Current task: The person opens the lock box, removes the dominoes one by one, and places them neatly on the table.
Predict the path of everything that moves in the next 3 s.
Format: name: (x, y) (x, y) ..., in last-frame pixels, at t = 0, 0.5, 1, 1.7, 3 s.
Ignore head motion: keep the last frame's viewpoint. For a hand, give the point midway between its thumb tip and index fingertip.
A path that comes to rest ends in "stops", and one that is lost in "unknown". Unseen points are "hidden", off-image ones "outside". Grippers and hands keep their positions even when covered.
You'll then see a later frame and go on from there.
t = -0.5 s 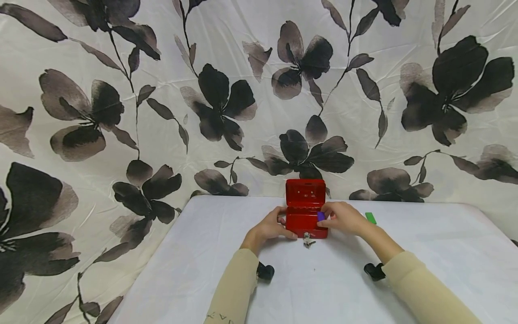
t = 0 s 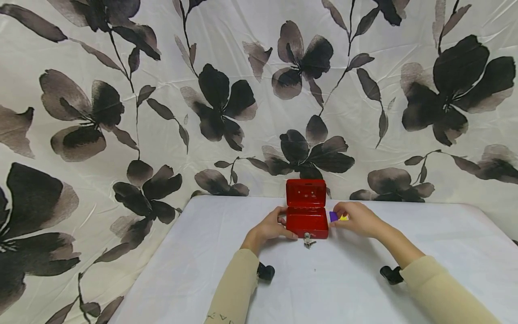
purple domino: (333, 217) (349, 217) (365, 217) (384, 214) hidden
right hand: (323, 219) (338, 221) (354, 220) (372, 217) unknown

